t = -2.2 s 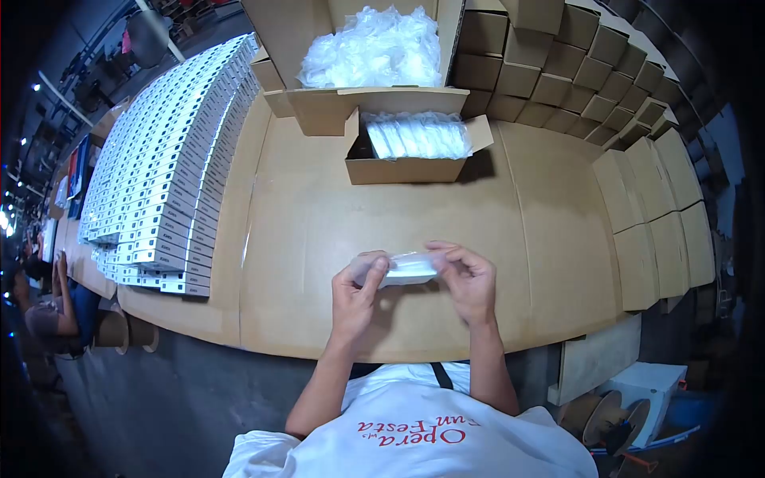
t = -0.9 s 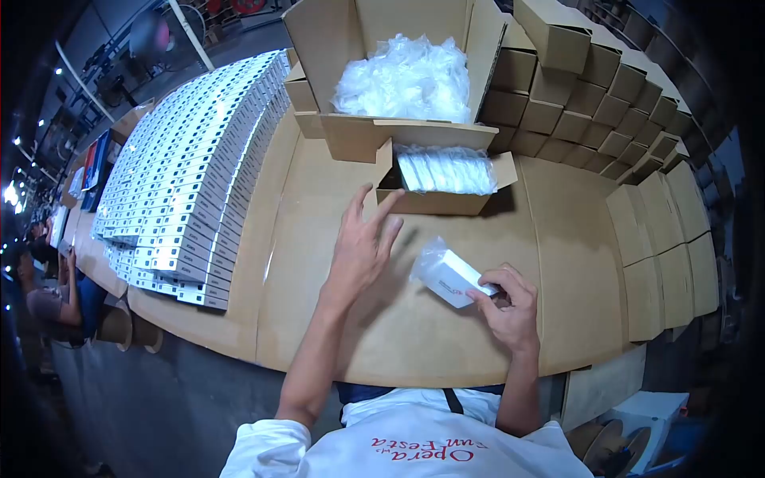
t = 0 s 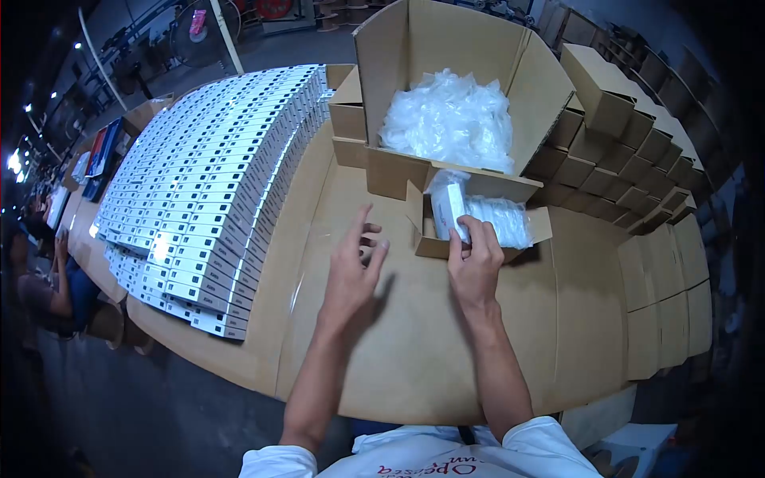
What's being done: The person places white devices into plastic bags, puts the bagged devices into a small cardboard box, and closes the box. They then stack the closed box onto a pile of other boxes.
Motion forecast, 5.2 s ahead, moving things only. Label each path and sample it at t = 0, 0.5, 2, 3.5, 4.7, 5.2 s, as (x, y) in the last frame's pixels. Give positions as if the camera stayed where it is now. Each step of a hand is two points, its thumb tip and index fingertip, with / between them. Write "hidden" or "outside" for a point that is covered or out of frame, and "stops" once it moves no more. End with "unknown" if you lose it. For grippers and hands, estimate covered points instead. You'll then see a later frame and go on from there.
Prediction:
white square device: hidden hidden (312, 199) (491, 89) (502, 90) (518, 204)
clear plastic bag: hidden hidden hidden (461, 87) (470, 86) (478, 240)
left hand: (386, 244)/(371, 207) (326, 173)/(320, 160) (311, 218)/(308, 203) (459, 92)/(448, 82) (450, 72)/(445, 74) (474, 226)/(464, 216)
right hand: (455, 232)/(460, 221) (448, 231)/(452, 231) (434, 266)/(447, 212) (472, 97)/(478, 92) (479, 91)/(491, 95) (504, 238)/(509, 228)

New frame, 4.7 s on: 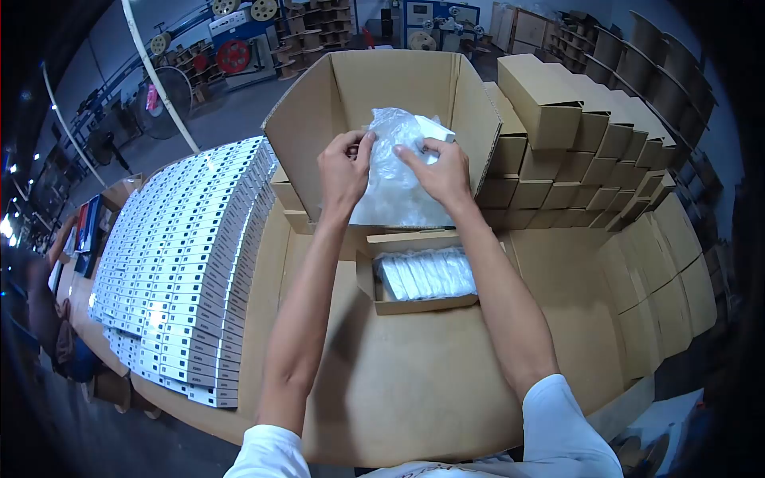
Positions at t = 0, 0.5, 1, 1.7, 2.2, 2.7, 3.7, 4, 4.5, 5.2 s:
white square device: (428, 139) (447, 269) (461, 390) (463, 392) (460, 399) (474, 397) (475, 383) (515, 366) (475, 386) (469, 391)
clear plastic bag: (393, 143) (410, 312) (441, 404) (440, 417) (449, 421) (452, 414) (445, 391) (450, 409) stops
left hand: (369, 135)/(367, 137) (403, 300)/(394, 290) (420, 407)/(412, 408) (436, 416)/(433, 412) (441, 429)/(439, 420) (446, 401)/(451, 378) (453, 409)/(438, 380) (451, 421)/(443, 399) stops
right hand: (401, 148)/(420, 144) (435, 306)/(442, 293) (451, 413)/(450, 400) (450, 414)/(452, 407) (453, 421)/(454, 411) (464, 419)/(467, 416) (477, 400)/(465, 399) (524, 379)/(545, 348) (484, 395)/(510, 376) (483, 383)/(492, 368)

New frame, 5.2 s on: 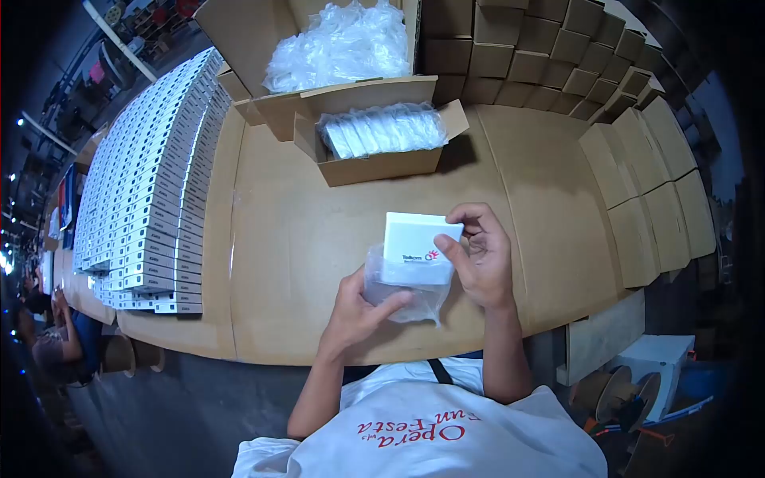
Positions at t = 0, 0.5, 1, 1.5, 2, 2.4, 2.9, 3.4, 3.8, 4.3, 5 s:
white square device: (420, 250) (398, 245) (394, 260) (399, 271) (395, 266) (391, 269) (398, 271) (361, 220) (313, 128) (306, 132) (327, 133)
clear plastic bag: (406, 287) (395, 282) (393, 261) (395, 272) (390, 265) (386, 269) (391, 275) (348, 216) (306, 123) (299, 129) (320, 133)
left hand: (408, 293)/(400, 266) (361, 261)/(379, 256) (343, 259)/(346, 221) (382, 267)/(390, 263) (365, 253)/(378, 256) (349, 251)/(371, 254) (392, 282)/(375, 263) (334, 271)/(306, 241) (225, 312)/(204, 300) (182, 328)/(168, 321) (147, 310)/(120, 299)
right hand: (436, 239)/(446, 219) (435, 255)/(436, 243) (437, 267)/(439, 243) (415, 272)/(411, 260) (409, 283)/(401, 261) (410, 277)/(412, 255) (418, 280)/(416, 257) (402, 232)/(405, 220) (326, 142)/(332, 124) (309, 147)/(312, 132) (339, 181)/(324, 145)

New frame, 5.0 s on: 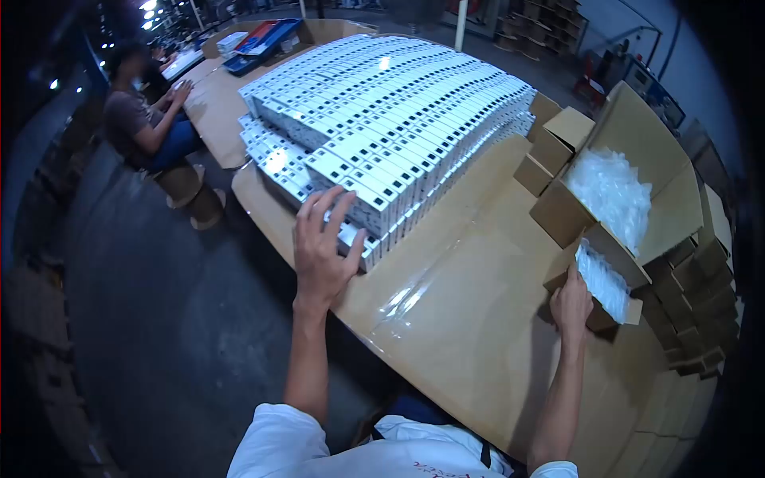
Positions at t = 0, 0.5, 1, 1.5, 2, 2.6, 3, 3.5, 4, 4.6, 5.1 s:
white square device: (347, 232) (353, 236) (501, 340) (590, 361) (619, 335) (663, 215) (664, 278) (601, 367) (594, 387) (629, 381) (617, 373)
clear plastic bag: hidden hidden hidden hidden (624, 215) (650, 194) (652, 245) (580, 358) (558, 385) (560, 396) (553, 406)
left hand: (357, 234)/(350, 197) (339, 246)/(342, 231) (477, 367)/(489, 365) (613, 215)/(617, 203) (622, 221)/(621, 210) (648, 190)/(639, 185) (641, 203)/(641, 207) (596, 347)/(596, 329) (588, 323)/(581, 323) (555, 404)/(558, 380) (548, 412)/(554, 389)
right hand: (562, 292)/(574, 261) (559, 295)/(578, 261) (511, 360)/(514, 331) (583, 378)/(587, 367) (612, 351)/(612, 341) (647, 209)/(647, 211) (655, 273)/(642, 286) (596, 379)/(580, 381) (578, 398)/(576, 394) (627, 393)/(642, 380) (610, 386)/(628, 383)

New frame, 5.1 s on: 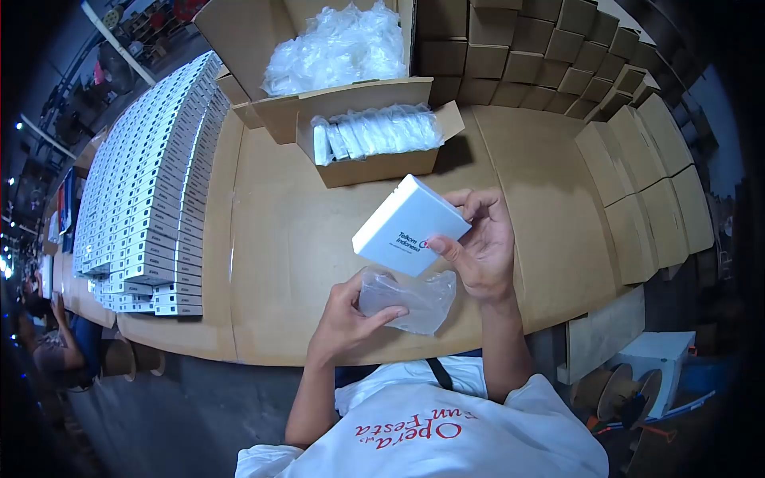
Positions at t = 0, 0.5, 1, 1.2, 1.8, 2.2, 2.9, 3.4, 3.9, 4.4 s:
white square device: (411, 227) (406, 243) (413, 252) (401, 249) (379, 245) (386, 256) (391, 277) (381, 268) (384, 271) (387, 274)
clear plastic bag: (408, 300) (402, 297) (400, 290) (398, 288) (386, 282) (381, 274) (390, 280) (378, 268) (379, 271) (381, 276)
left hand: (404, 312)/(392, 283) (399, 306)/(387, 274) (399, 297)/(387, 269) (380, 276)/(384, 263) (355, 259)/(368, 251) (341, 262)/(355, 243) (380, 274)/(382, 253) (349, 257)/(363, 258) (328, 256)/(358, 255) (378, 291)/(374, 260)
right hand: (428, 243)/(462, 215) (425, 251)/(453, 221) (423, 245)/(440, 218) (412, 233)/(423, 222) (423, 254)/(424, 235) (422, 251)/(418, 242) (400, 280)/(396, 267) (432, 260)/(430, 250) (402, 278)/(403, 254) (405, 278)/(399, 253)

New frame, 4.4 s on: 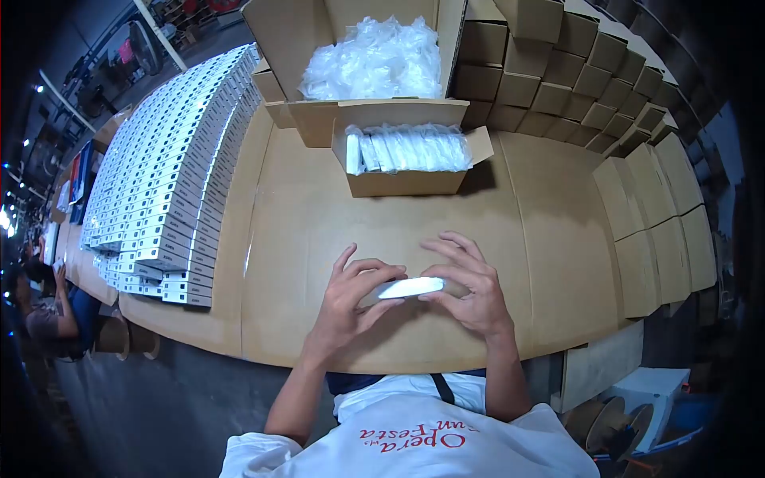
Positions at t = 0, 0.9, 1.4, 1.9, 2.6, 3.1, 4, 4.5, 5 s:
white square device: (410, 288) (362, 141) (358, 132) (358, 151) hidden hidden hidden hidden hidden
clear plastic bag: (404, 289) (360, 133) (357, 127) (358, 148) hidden hidden hidden hidden hidden
small cardboard box: (408, 161) (408, 161) (408, 161) (408, 161) (407, 159) (429, 241) stops
left hand: (399, 303)/(400, 273) (339, 206)/(334, 173) (318, 176)/(303, 147) (318, 173)/(306, 149) (350, 151)/(345, 165) (341, 216)/(340, 209) (397, 301)/(344, 207) (415, 269)/(375, 186) (420, 264)/(379, 189)
right hand: (427, 294)/(425, 269) (368, 158)/(374, 138) (354, 151)/(355, 140) (340, 193)/(358, 154) (478, 139)/(471, 153) (509, 223)/(506, 236) (461, 279)/(493, 189) (447, 270)/(489, 185) (437, 281)/(479, 186)

